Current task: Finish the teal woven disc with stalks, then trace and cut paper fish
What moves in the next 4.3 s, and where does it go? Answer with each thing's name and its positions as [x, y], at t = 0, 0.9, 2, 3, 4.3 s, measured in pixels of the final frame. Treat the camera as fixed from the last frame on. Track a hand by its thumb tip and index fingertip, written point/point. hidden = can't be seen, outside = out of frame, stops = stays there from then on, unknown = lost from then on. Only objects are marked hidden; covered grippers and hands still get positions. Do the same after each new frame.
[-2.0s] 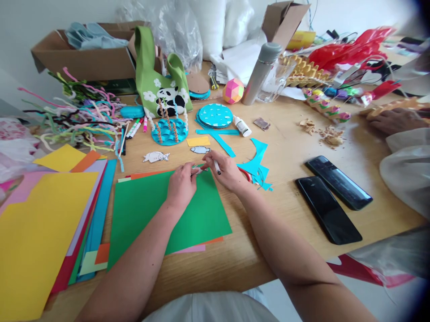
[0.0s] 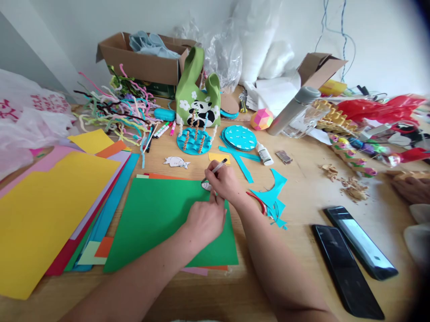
gel pen: [216, 168] [214, 170] [212, 170] [253, 229] [238, 242]
right hand: [207, 171]/[209, 176] [205, 174]/[207, 180] [207, 177]/[206, 181] [242, 216]/[233, 206] [330, 265]/[366, 255]

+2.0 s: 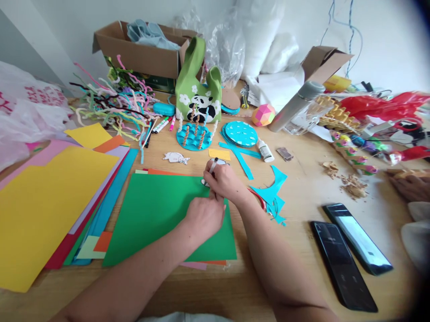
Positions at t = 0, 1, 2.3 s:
gel pen: [212, 166] [253, 225] [238, 238]
right hand: [207, 173]/[207, 178] [243, 213]/[234, 203] [328, 261]/[365, 253]

